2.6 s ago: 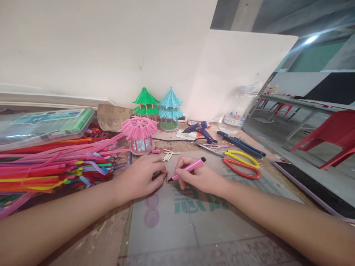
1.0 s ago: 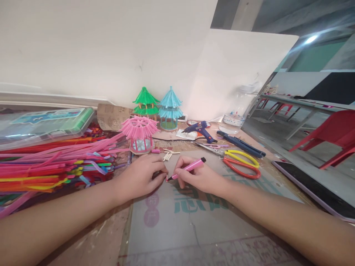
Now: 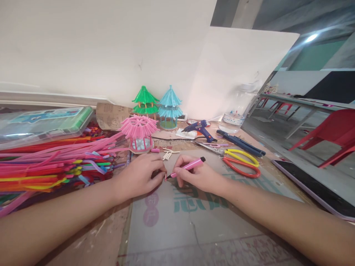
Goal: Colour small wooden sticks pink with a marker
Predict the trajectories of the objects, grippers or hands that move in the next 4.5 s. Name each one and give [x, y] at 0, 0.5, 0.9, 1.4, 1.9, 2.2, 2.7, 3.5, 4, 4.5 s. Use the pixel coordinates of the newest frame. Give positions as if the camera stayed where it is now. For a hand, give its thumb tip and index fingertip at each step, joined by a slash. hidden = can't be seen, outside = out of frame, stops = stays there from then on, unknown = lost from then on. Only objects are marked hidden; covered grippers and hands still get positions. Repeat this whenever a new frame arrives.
left hand: [163, 171]/[163, 177] [163, 172]/[163, 177] [164, 171]/[164, 177] [164, 171]/[164, 178] [162, 180]/[163, 178] stops

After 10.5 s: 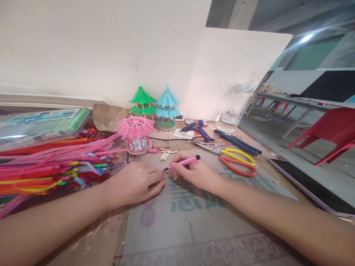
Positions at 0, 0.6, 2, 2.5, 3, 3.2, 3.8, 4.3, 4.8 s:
pink marker: [183, 163] [182, 163] [188, 155] [190, 156] [189, 156] [189, 156] [191, 155] [186, 161] [186, 162]
small wooden stick: [163, 173] [162, 174] hidden hidden hidden hidden [153, 157] stops
small wooden stick: hidden hidden hidden hidden hidden [163, 157] [167, 176] stops
left hand: [165, 180]/[159, 183] [163, 179]/[155, 183] [155, 160]/[166, 153] [161, 158]/[166, 154] [161, 158]/[168, 153] [163, 158]/[167, 154] [166, 181]/[165, 172] [157, 189]/[165, 187] [158, 189]/[168, 188]
right hand: [170, 165]/[173, 168] [169, 166]/[171, 167] [177, 153]/[178, 158] [176, 154]/[178, 158] [176, 154]/[178, 158] [177, 154]/[177, 158] [178, 152]/[179, 157] [172, 164]/[176, 164] [173, 163]/[177, 165]

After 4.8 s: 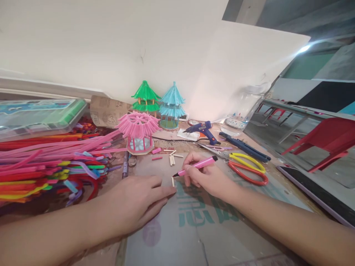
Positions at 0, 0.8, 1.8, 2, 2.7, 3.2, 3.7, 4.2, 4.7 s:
left hand: [163, 197]/[174, 195] [163, 197]/[174, 194] [164, 197]/[174, 195] [163, 197]/[174, 194] [163, 194]/[175, 185] stops
right hand: [181, 167]/[185, 170] [180, 167]/[185, 170] [181, 173]/[185, 175] stops

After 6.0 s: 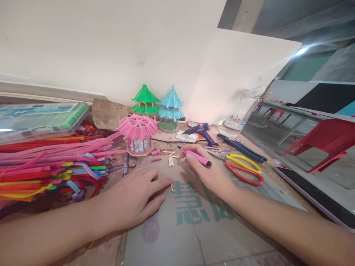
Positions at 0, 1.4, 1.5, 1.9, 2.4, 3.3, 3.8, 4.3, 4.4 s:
pink marker: [196, 157] [193, 175] [193, 174] [194, 174] [193, 174] [193, 171] [192, 168] stops
left hand: [162, 194]/[173, 184] [162, 194]/[173, 185] [162, 194]/[173, 185] [162, 194]/[173, 185] [162, 194]/[173, 185] [163, 196]/[171, 195] stops
right hand: [188, 154]/[184, 151] [181, 175]/[186, 179] [181, 175]/[186, 179] [182, 175]/[186, 178] [180, 175]/[186, 178] [180, 172]/[185, 176] [179, 166]/[184, 173] stops

